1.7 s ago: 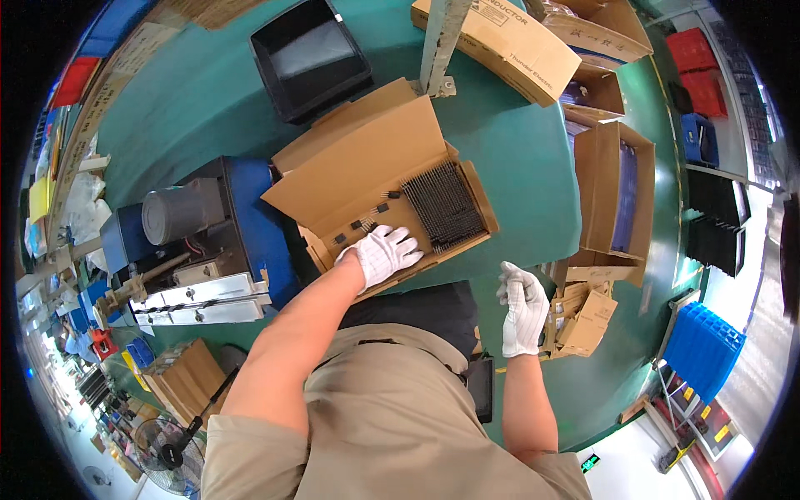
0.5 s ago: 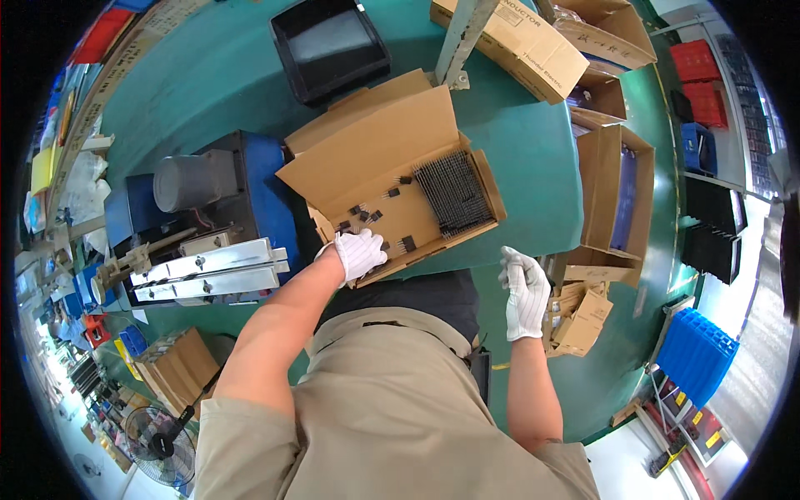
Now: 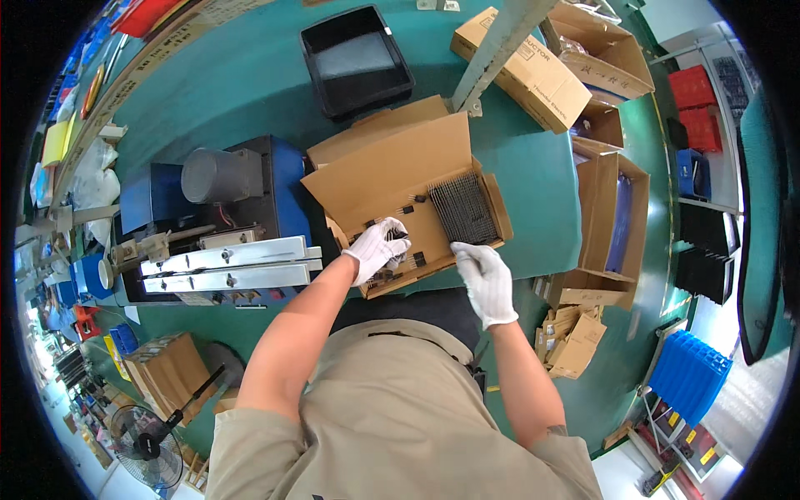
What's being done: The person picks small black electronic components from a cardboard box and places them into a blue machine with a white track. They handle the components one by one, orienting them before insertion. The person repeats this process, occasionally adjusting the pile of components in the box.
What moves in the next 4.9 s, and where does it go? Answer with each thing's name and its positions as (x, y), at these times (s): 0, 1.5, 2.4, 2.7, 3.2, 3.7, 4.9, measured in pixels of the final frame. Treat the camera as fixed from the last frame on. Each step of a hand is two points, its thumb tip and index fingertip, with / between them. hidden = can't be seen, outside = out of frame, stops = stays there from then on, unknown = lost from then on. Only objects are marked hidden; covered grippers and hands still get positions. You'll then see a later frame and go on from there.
handful of small black electronic components: (395, 242) (387, 273) (379, 283) (377, 284) (373, 288) (369, 283) (369, 300)
left hand: (407, 247)/(403, 241) (383, 250)/(387, 251) (377, 260)/(381, 263) (374, 259)/(382, 263) (373, 258)/(380, 263) (372, 258)/(374, 263) (367, 260)/(388, 269)
right hand: (462, 256)/(459, 247) (359, 250)/(353, 240) (357, 246)/(324, 238) (345, 246)/(318, 237) (382, 274)/(392, 257) (380, 260)/(392, 251) (375, 283)/(369, 255)

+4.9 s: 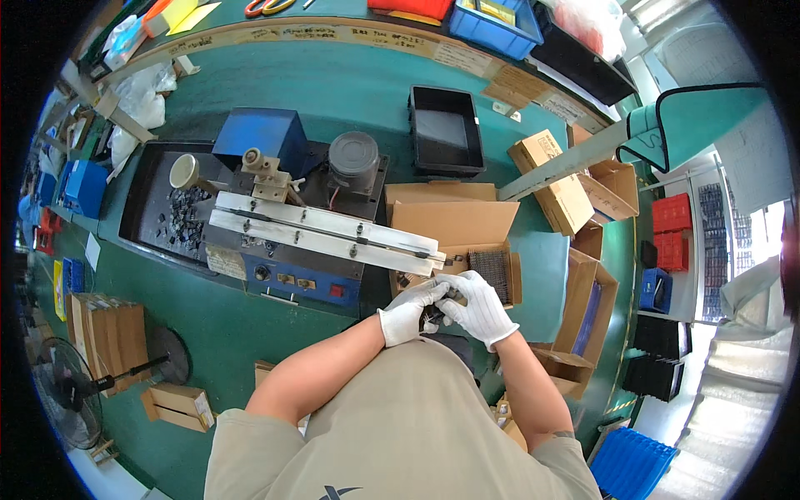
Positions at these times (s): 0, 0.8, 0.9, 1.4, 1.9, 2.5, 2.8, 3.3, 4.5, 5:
small black electronic component: hidden hidden hidden (446, 291) (449, 259) hidden hidden hidden hidden hidden
left hand: (444, 281)/(454, 294) (438, 276)/(448, 297) (437, 275)/(447, 296) (440, 278)/(451, 296) (436, 272)/(446, 295) (430, 267)/(448, 289) (437, 270)/(450, 289) (446, 274)/(454, 290) (439, 272)/(452, 290) (429, 275)/(446, 291)
right hand: (443, 302)/(443, 280) (462, 287)/(458, 275) (461, 288)/(457, 272) (449, 294)/(447, 284) (461, 266)/(459, 241) (453, 268)/(458, 246) (440, 296)/(444, 285) (447, 298)/(455, 294) (480, 275)/(473, 256) (452, 267)/(445, 248)

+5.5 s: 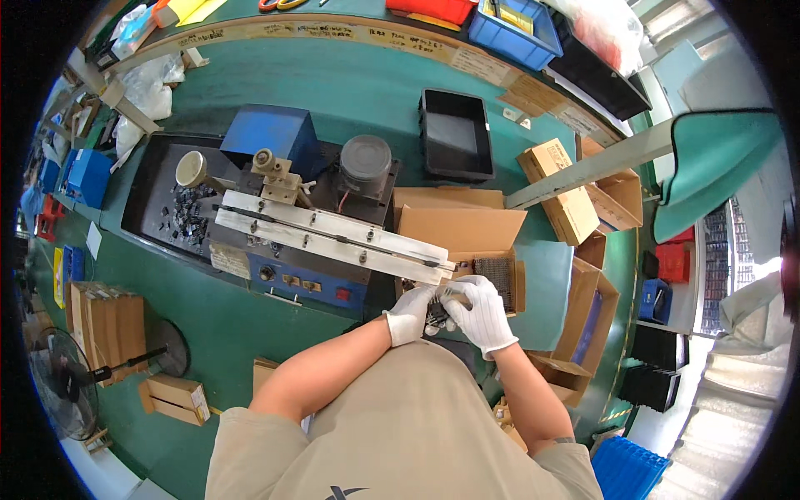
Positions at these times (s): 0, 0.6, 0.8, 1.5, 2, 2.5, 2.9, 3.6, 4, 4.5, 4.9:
handful of small black electronic components: (435, 315) (433, 308) (432, 309) (430, 309) (422, 318) (423, 315) (421, 325) (440, 320) (439, 317) (420, 312) (422, 312)
small black electronic component: hidden hidden hidden hidden hidden hidden hidden hidden (452, 288) (451, 266) hidden
left hand: (440, 277)/(459, 295) (438, 277)/(455, 291) (437, 277)/(453, 290) (439, 285)/(447, 293) (434, 276)/(443, 291) (424, 287)/(437, 288) (432, 302)/(437, 290) (441, 286)/(453, 298) (443, 285)/(448, 299) (424, 275)/(435, 295) (427, 274)/(441, 286)
right hand: (451, 299)/(452, 286) (476, 283)/(472, 268) (475, 276)/(471, 253) (453, 298)/(452, 278) (439, 306)/(435, 302) (452, 278)/(454, 268) (438, 280)/(440, 260) (462, 307)/(462, 298) (462, 293)/(465, 280) (448, 283)/(458, 248) (436, 281)/(436, 253)

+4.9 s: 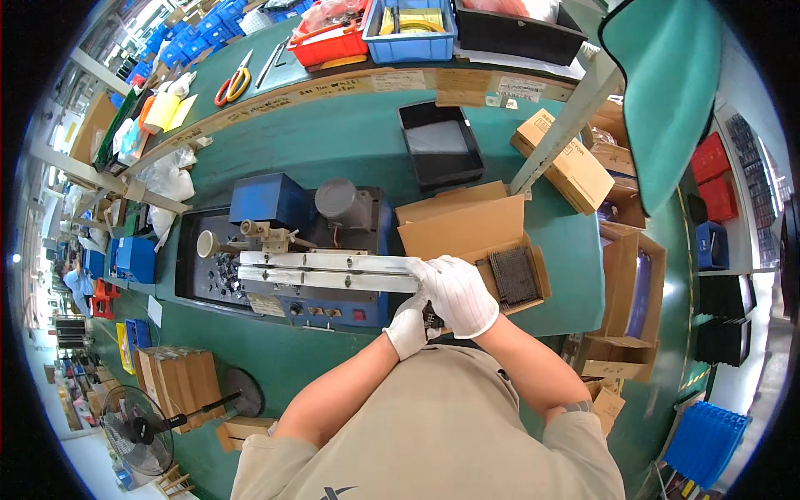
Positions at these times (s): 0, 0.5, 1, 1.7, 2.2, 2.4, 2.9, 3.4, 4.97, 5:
left hand: (429, 282)/(446, 291) (427, 282)/(451, 293) (431, 281)/(454, 303) (429, 284)/(447, 298) (418, 283)/(445, 301) (418, 283)/(445, 299) (433, 286)/(455, 313) (419, 284)/(446, 307) stops
right hand: (427, 288)/(413, 263) (445, 313)/(443, 304) (447, 312)/(449, 306) (455, 284)/(446, 264) (430, 285)/(409, 262) (436, 291)/(429, 269) (445, 306)/(446, 298) (442, 279)/(436, 270) (441, 280)/(428, 263) (438, 281)/(426, 265)

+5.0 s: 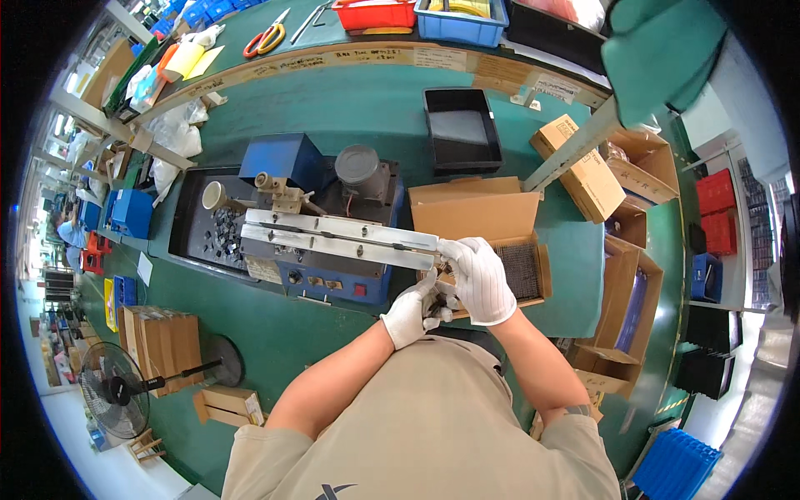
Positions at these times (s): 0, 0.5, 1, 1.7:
right hand: (452, 264)/(443, 245) (444, 301)/(445, 285) (458, 288)/(457, 273) (456, 261)/(460, 239)

